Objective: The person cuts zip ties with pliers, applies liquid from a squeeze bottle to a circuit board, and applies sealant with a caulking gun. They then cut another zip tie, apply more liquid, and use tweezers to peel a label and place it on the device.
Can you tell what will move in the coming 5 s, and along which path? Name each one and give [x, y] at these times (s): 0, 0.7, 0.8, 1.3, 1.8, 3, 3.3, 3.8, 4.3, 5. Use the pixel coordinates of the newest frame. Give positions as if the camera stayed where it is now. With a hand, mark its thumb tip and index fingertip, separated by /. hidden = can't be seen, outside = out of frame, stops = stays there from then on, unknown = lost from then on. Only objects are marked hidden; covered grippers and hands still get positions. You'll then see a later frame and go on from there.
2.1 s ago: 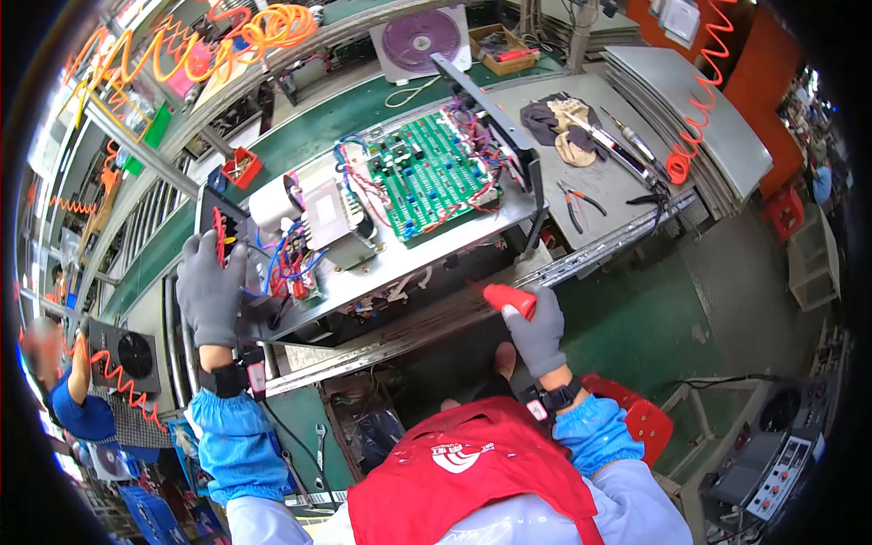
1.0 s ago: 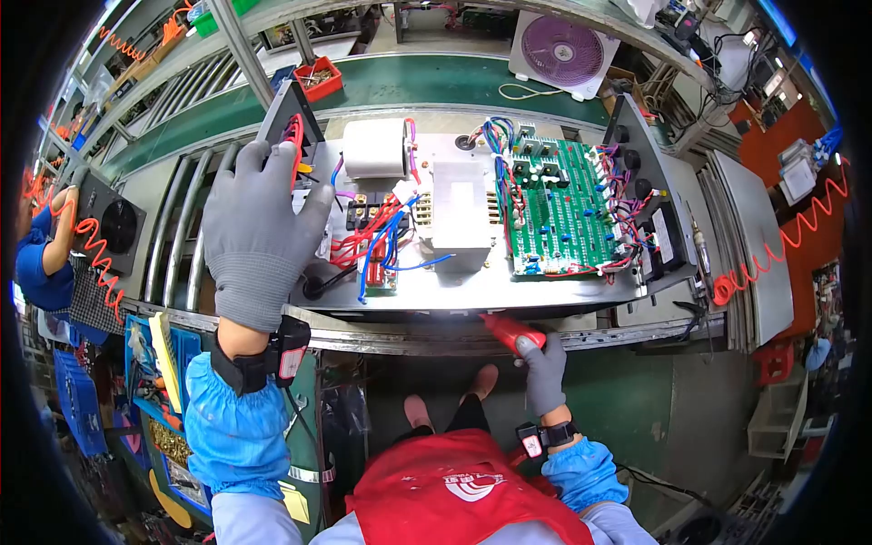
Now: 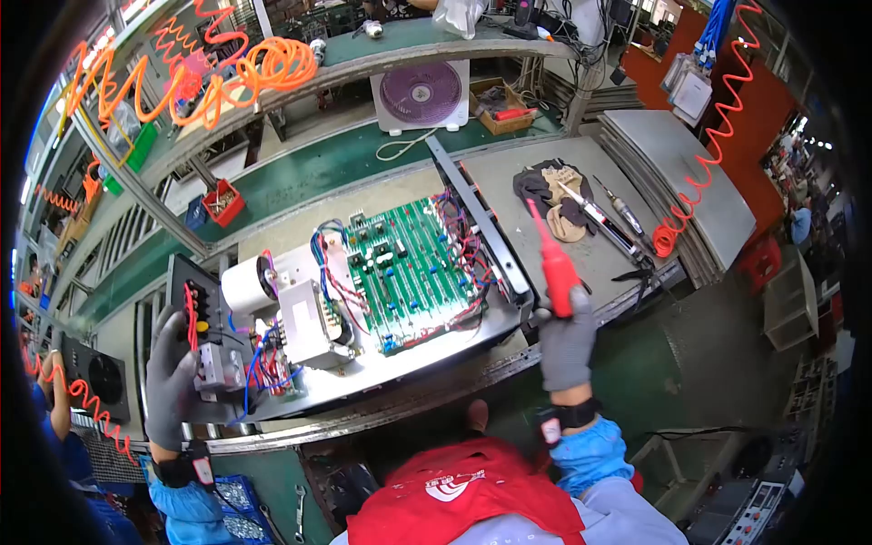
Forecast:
open metal device chassis with green circuit board: [347, 302] [347, 246] [349, 244] [344, 267] [350, 265] [306, 280] [310, 256] [318, 249] [321, 248] [310, 245]
red squeeze bottle: [557, 270] [473, 142] [459, 126] [509, 188] [491, 195] [403, 135] [388, 122] [395, 125] [388, 126] [376, 127]
left hand: [191, 357]/[185, 316] [244, 400]/[219, 376] [269, 403]/[232, 380] [203, 371]/[179, 348] [190, 353]/[181, 337] [262, 465]/[282, 442] [248, 453]/[272, 433] [255, 449]/[277, 426] [262, 450]/[283, 424] [255, 449]/[274, 427]
right hand: [579, 289]/[563, 281] [483, 146]/[488, 149] [466, 128]/[471, 134] [519, 196]/[527, 188] [495, 208]/[512, 192] [406, 148]/[429, 112] [392, 130]/[406, 96] [398, 133]/[411, 101] [390, 136]/[399, 105] [382, 140]/[384, 107]

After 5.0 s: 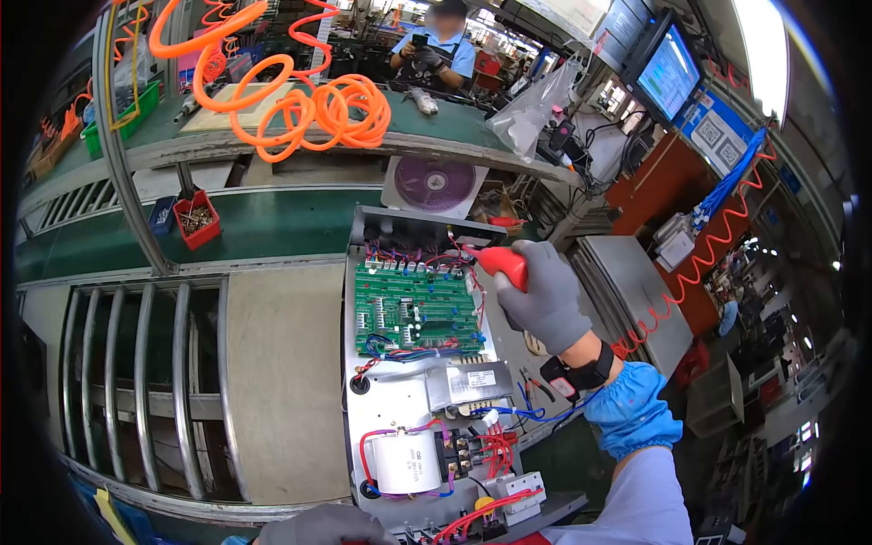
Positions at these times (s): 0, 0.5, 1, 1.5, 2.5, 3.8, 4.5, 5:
open metal device chassis with green circuit board: [422, 371] [401, 370] [393, 374] stops
red squeeze bottle: [500, 263] [481, 248] [475, 244] [470, 247] [486, 271] [479, 269] [480, 270] [481, 281]
right hand: [501, 277]/[516, 248] [478, 255]/[491, 231] [476, 250]/[490, 231] [473, 253]/[482, 227] [488, 278]/[498, 253] [484, 277]/[489, 252] [483, 278]/[491, 252] [485, 290]/[492, 266]

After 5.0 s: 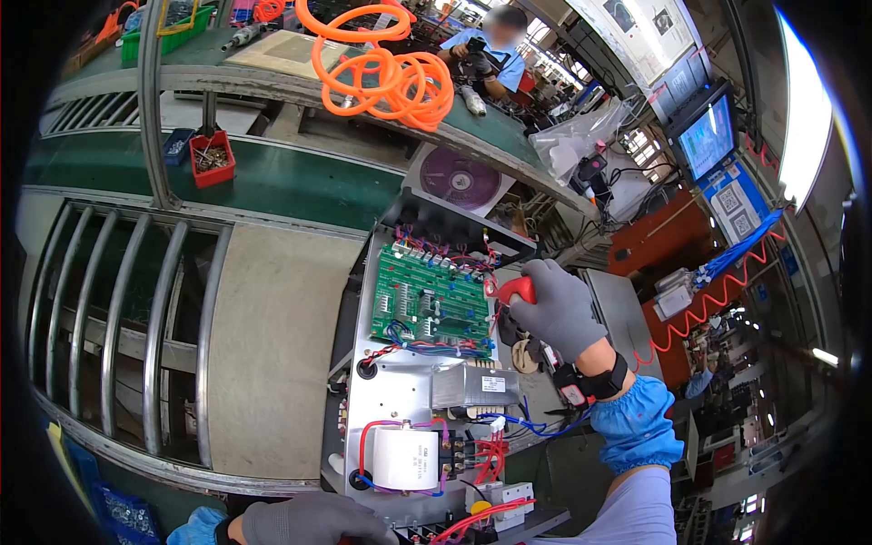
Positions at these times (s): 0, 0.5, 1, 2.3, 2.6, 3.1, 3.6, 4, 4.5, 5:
red squeeze bottle: [515, 290] [510, 276] [493, 261] [505, 279] [515, 279] [507, 278] [486, 275] [482, 277] [483, 277] [475, 274]
right hand: [517, 299]/[528, 278] [510, 286]/[523, 260] [495, 269]/[502, 250] [505, 288]/[519, 263] [513, 286]/[526, 262] [508, 284]/[520, 259] [488, 285]/[501, 260] [486, 287]/[495, 261] [486, 287]/[497, 260] [478, 284]/[489, 260]

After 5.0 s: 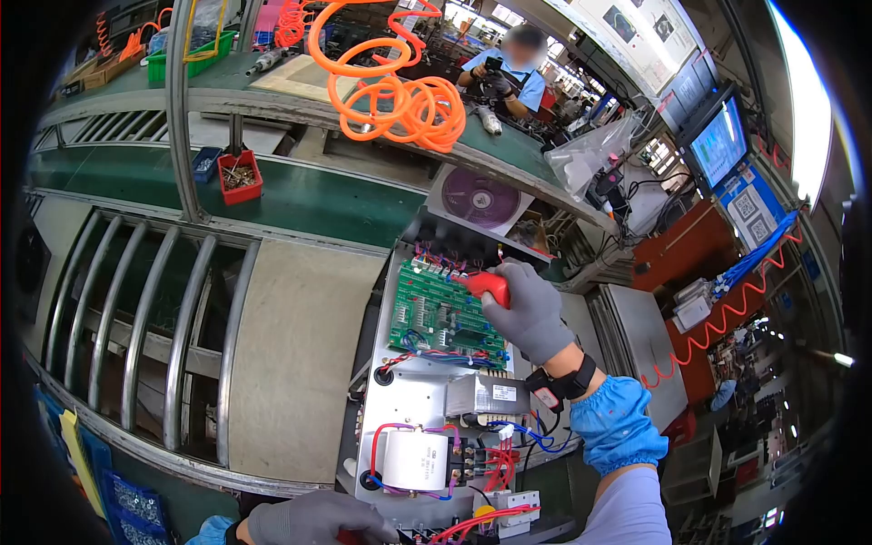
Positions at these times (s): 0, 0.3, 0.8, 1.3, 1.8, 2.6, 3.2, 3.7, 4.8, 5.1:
red squeeze bottle: [486, 286] [489, 285] [472, 283] [462, 286] [462, 284] [452, 280] [444, 279] [415, 277] [604, 374] [587, 356]
left hand: outside/[392, 543] outside/[394, 542] outside/[391, 544] outside/[391, 544] outside/[391, 544] outside/[392, 543] outside/[389, 544] outside/[395, 537] [456, 405]/[467, 371] [461, 425]/[462, 395]
right hand: [489, 296]/[500, 272] [491, 295]/[503, 270] [474, 293]/[484, 270] [466, 297]/[474, 277] [464, 296]/[473, 273] [456, 294]/[465, 265] [449, 293]/[456, 266] [424, 290]/[425, 270] [614, 389]/[625, 363] [603, 363]/[599, 348]

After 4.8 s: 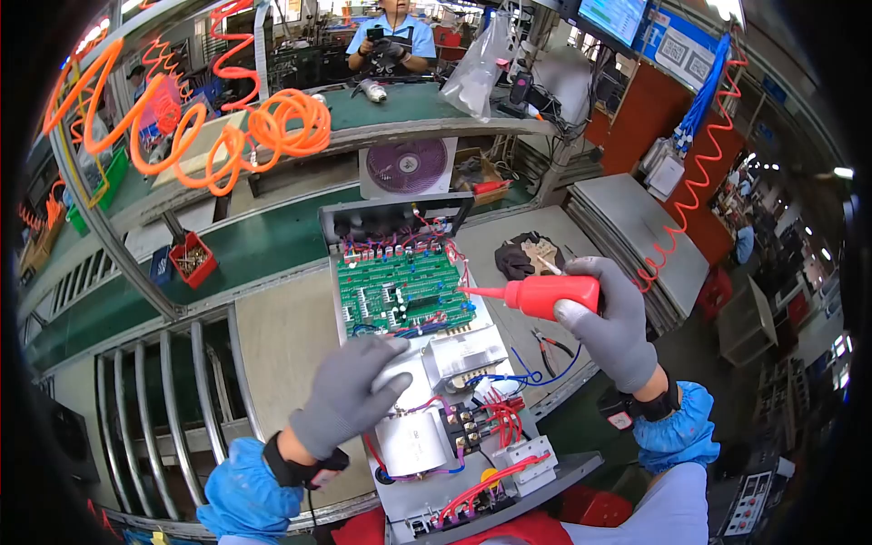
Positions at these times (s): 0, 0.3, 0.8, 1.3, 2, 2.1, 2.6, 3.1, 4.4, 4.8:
red squeeze bottle: [548, 294] [534, 278] [528, 273] [517, 371] [380, 391] [381, 393] [390, 387] [399, 382] [380, 386] [379, 387]
left hand: [405, 383]/[401, 347] [428, 398]/[421, 368] [420, 421]/[398, 406] [350, 393]/[358, 390] [356, 364]/[351, 348] [358, 362]/[352, 349] [366, 355]/[360, 348] [365, 357]/[358, 349] [358, 372]/[355, 358] [358, 373]/[358, 356]
right hand: [563, 308]/[571, 272] [554, 279]/[549, 263] [553, 269]/[536, 259] [537, 384]/[543, 342] [408, 409]/[379, 387] [407, 410]/[378, 388] [412, 402]/[388, 382] [424, 401]/[400, 374] [414, 407]/[382, 390] [411, 408]/[379, 389]

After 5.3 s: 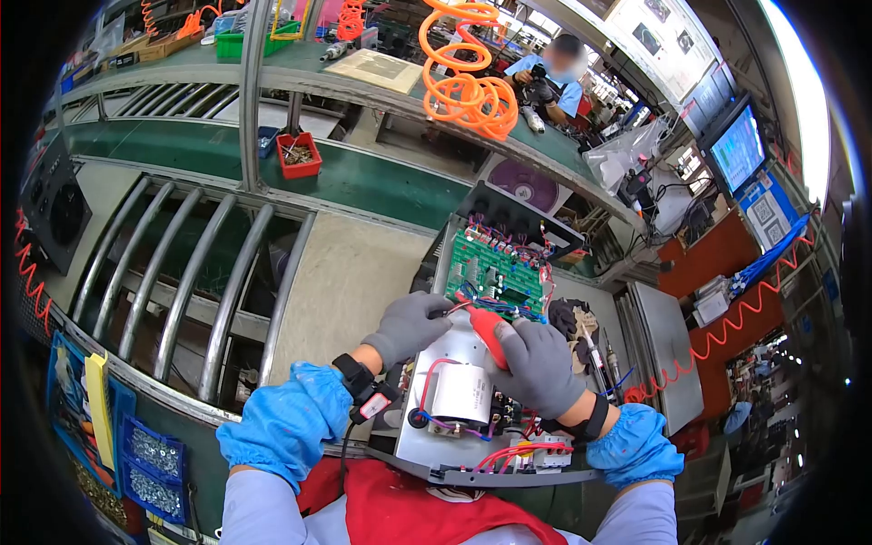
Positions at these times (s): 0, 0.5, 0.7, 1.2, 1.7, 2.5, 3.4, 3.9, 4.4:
red squeeze bottle: [488, 331] [615, 331] [641, 362] [604, 386] [595, 382] stops
caulking gun with sealant tube: [595, 360] [595, 360] [595, 360] [595, 360] [595, 360] [595, 360] [635, 359] [563, 321] [524, 303]
left hand: [445, 323]/[445, 307] [438, 235]/[442, 204] [466, 209]/[483, 177] [463, 248]/[460, 237] [633, 389]/[627, 371] [672, 403]/[671, 388] [703, 333]/[686, 349] [676, 321]/[661, 325] [643, 302]/[628, 308]
right hand: [499, 359]/[501, 327] [635, 338]/[633, 327] [660, 367]/[647, 362] [594, 399]/[602, 395] [593, 400]/[595, 406] [606, 428]/[604, 428] [713, 436]/[696, 426] [666, 426]/[661, 393] [635, 401]/[636, 380]

